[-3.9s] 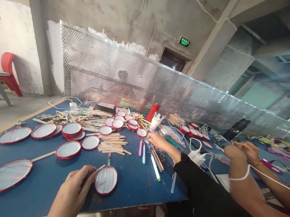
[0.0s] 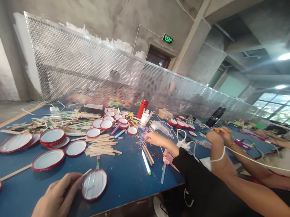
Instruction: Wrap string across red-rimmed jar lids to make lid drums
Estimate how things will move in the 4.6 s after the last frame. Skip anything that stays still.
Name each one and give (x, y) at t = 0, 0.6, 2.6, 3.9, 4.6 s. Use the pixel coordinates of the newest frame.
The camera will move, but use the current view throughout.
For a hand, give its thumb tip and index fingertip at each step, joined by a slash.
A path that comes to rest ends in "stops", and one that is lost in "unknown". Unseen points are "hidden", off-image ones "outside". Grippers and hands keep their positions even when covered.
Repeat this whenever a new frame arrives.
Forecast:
short thin wooden stick: hidden (87, 174) (87, 173) (84, 173) (88, 181)
white marker with green tip: (146, 162) (153, 166) (129, 162) stops

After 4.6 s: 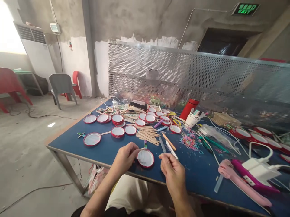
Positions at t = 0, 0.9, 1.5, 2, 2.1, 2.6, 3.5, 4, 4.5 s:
red-rimmed lid drum with colored stick neck: (145, 159) (145, 159) (147, 167) (146, 168) stops
right hand: (163, 153)/(159, 158) (141, 159)/(151, 142) (144, 170)/(149, 148) (144, 171)/(147, 149) (143, 171)/(146, 149) (143, 172)/(145, 149) stops

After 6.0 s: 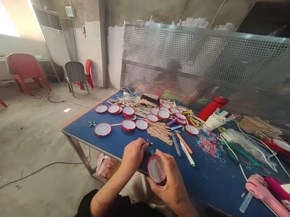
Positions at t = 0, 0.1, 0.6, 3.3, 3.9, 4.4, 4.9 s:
red-rimmed lid drum with colored stick neck: (156, 169) (157, 169) (157, 169) (102, 127) stops
right hand: (154, 171)/(157, 150) (154, 171)/(157, 150) (154, 171)/(157, 149) (152, 128)/(151, 131) (194, 161)/(197, 174) (189, 141)/(185, 145) (181, 139)/(176, 141)

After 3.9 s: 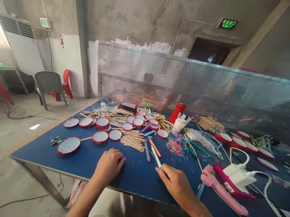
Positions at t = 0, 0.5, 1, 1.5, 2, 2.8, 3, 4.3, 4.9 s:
red-rimmed jar lid: (115, 135) (115, 135) (115, 135) (115, 135) (115, 135) (115, 135) (115, 135) (121, 158) (121, 168)
gray marker: (147, 151) (147, 151) (150, 152) (152, 151) (125, 155) (144, 158) (148, 158) (165, 154) (165, 154)
left hand: (123, 157)/(123, 164) (107, 144)/(101, 157) (112, 144)/(107, 152) (124, 162)/(117, 176) (120, 164)/(117, 176) (120, 156)/(124, 154) (124, 161)/(125, 165) (121, 151)/(120, 153) (124, 154)/(121, 155)
right hand: (158, 167)/(163, 179) (157, 147)/(154, 151) (150, 147)/(148, 149) (149, 155)/(142, 147) (123, 166)/(117, 152) (145, 159)/(139, 153) (169, 158)/(161, 155) (132, 156)/(129, 157) unknown

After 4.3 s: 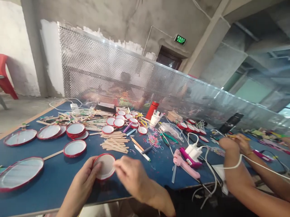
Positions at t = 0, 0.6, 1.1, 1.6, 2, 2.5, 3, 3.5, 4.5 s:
red-rimmed jar lid: (105, 167) (105, 178) (109, 185) (113, 193) (112, 192) (108, 193) (105, 197) (104, 192) (103, 183)
left hand: (106, 161)/(104, 163) (110, 164)/(106, 165) (111, 170)/(106, 172) (109, 178)/(109, 173) (108, 176)/(107, 176) (109, 176)/(108, 179) (113, 178)/(108, 187) (113, 171)/(108, 180) (95, 172)/(97, 173)

